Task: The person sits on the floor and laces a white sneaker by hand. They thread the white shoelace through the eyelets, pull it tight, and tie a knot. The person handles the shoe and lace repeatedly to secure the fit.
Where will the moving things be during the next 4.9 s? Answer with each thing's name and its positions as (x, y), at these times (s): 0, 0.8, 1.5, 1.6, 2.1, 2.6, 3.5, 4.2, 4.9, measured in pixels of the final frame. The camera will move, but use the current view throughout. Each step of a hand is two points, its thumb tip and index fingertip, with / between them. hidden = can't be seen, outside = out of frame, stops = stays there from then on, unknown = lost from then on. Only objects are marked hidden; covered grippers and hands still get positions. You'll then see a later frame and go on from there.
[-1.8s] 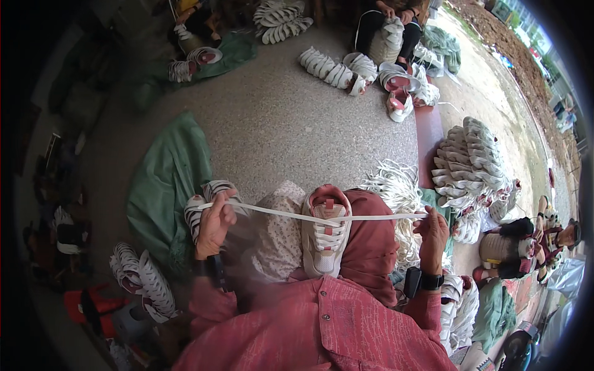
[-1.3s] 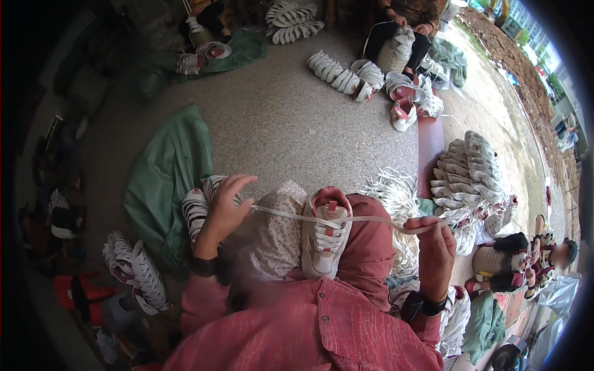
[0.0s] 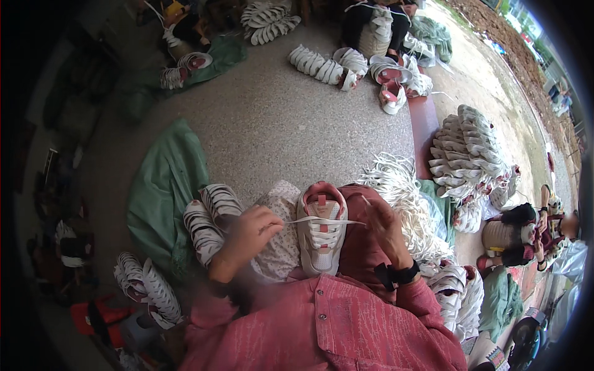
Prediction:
white shoelace: (322, 222) (322, 219) (322, 212) (321, 211) (331, 213) (316, 227) (328, 222) (336, 225) (335, 228)
left hand: (279, 228)/(278, 221) (307, 220)/(312, 216) (303, 232)/(301, 227) (303, 237)/(299, 231) (306, 232)/(306, 225) (316, 238)/(310, 227) (313, 216)/(312, 209) (334, 219)/(336, 216) (336, 219)/(337, 214)
right hand: (367, 209)/(365, 205) (340, 219)/(334, 206) (336, 228)/(332, 217) (332, 228)/(329, 218) (336, 233)/(325, 219) (336, 234)/(329, 225) (381, 203)/(368, 213) (347, 226)/(350, 231) (347, 217)/(346, 225)

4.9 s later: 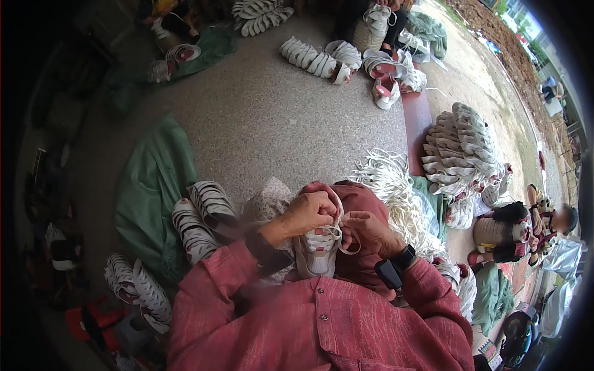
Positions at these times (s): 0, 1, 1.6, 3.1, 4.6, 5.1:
white shoelace: (330, 230) (311, 216) (312, 215) (316, 229) (319, 226) (319, 219)
left hand: (332, 220)/(333, 215) (272, 232)/(274, 227) (280, 197)/(292, 192) (298, 222)/(296, 222) (315, 219)/(309, 218) (295, 233)/(289, 228)
right hand: (344, 218)/(342, 226) (350, 217)/(342, 215) (342, 232)/(344, 227) (312, 217)/(307, 211) (335, 200)/(335, 196) (369, 217)/(359, 202)

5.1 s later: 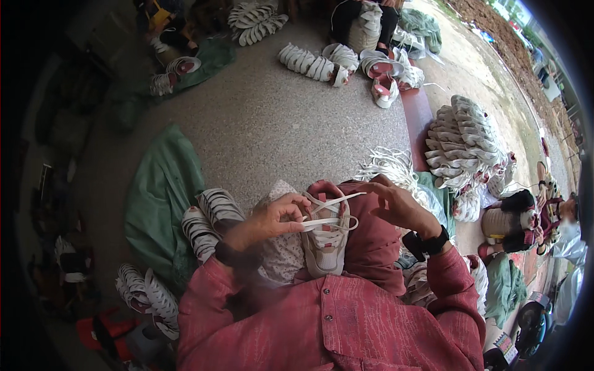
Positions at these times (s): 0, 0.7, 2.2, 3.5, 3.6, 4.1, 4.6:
stack of laced white sneaker uppers: (326, 232) (326, 232) (326, 235) (319, 237) (311, 236) (291, 235) (319, 233)
white shoelace: (327, 216) (326, 218) (325, 219) (296, 228) (281, 231) (257, 245) (301, 242)
left hand: (304, 231)/(298, 226) (309, 236)/(306, 227) (335, 209)/(335, 202) (319, 225)/(320, 214) (305, 234)/(308, 223) (268, 240)/(274, 234) (303, 235)/(305, 226)
right hand: (375, 211)/(365, 198) (353, 227)/(348, 222) (361, 211)/(361, 191) (351, 186)/(353, 193) (357, 188)/(361, 194) (337, 211)/(338, 212) (350, 223)/(340, 230)

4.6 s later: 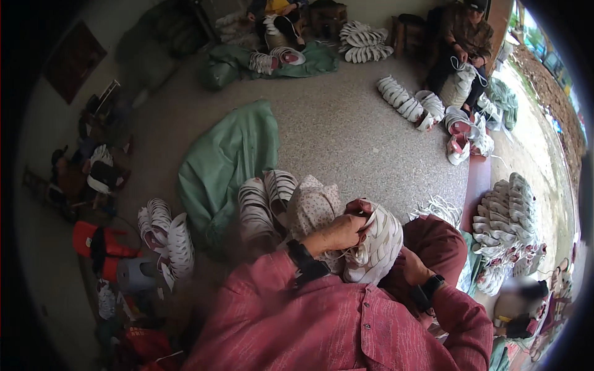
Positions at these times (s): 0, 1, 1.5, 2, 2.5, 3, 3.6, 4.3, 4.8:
stack of laced white sneaker uppers: (373, 241) (368, 119) (358, 174) (339, 180) stops
white shoelace: (355, 243) (348, 126) (344, 176) (322, 177) stops
stack of unlaced white sneaker uppers: (281, 192) (281, 192) (281, 192) (281, 192) (281, 192) (284, 190) (263, 171) (194, 175) (424, 221)
left hand: (366, 232)/(369, 227) (330, 103)/(331, 98) (281, 204)/(276, 201) (280, 199)/(278, 197) (280, 222)/(276, 209) (278, 189)/(268, 174) (262, 186)/(244, 173) (202, 179)/(187, 157) (401, 215)/(411, 193)
right hand: (401, 242)/(388, 247) (378, 115)/(374, 109) (357, 175)/(363, 172) (374, 206)/(372, 208) (427, 216)/(430, 207) (426, 219)/(430, 213) (424, 218)/(428, 214) (437, 192)/(428, 177) (471, 208)/(454, 186)

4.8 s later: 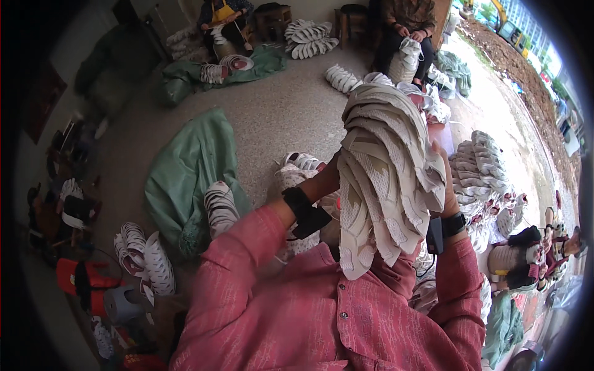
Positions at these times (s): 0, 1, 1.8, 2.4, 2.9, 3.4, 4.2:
stack of laced white sneaker uppers: (302, 167) (302, 167) (302, 167) (304, 167) (303, 178) (299, 177) (278, 174)
stack of unlaced white sneaker uppers: (385, 176) (356, 203) (353, 203) (354, 202) (367, 204) (366, 205) (359, 201)
left hand: (363, 180)/(369, 156) (362, 185)/(359, 151) (353, 190)/(340, 169) (315, 184)/(291, 172) (297, 179)/(289, 178) (290, 177)/(285, 178) (276, 180)/(261, 174)
right hand: (429, 150)/(409, 137) (361, 226)/(379, 193) (362, 158)/(355, 156) (373, 179)/(372, 169) (377, 173)/(378, 168) (376, 170)/(377, 168) (372, 175)/(374, 174)

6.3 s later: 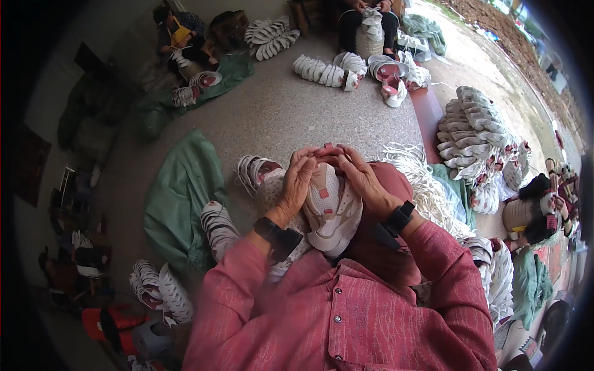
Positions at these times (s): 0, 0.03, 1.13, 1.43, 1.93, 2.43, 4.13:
white shoelace: hidden hidden hidden hidden hidden (433, 219) (206, 264)
left hand: (312, 158)/(317, 151) (311, 158)/(317, 151) (340, 170)/(332, 155) (340, 168)/(333, 157) (345, 202)/(347, 165) (342, 201)/(343, 171) (192, 259)/(204, 271)
right hand: (342, 162)/(336, 148) (342, 161)/(335, 148) (344, 172)/(337, 145) (345, 175)/(342, 154) (428, 174)/(423, 168) (429, 217)/(437, 204) (335, 166)/(328, 161)

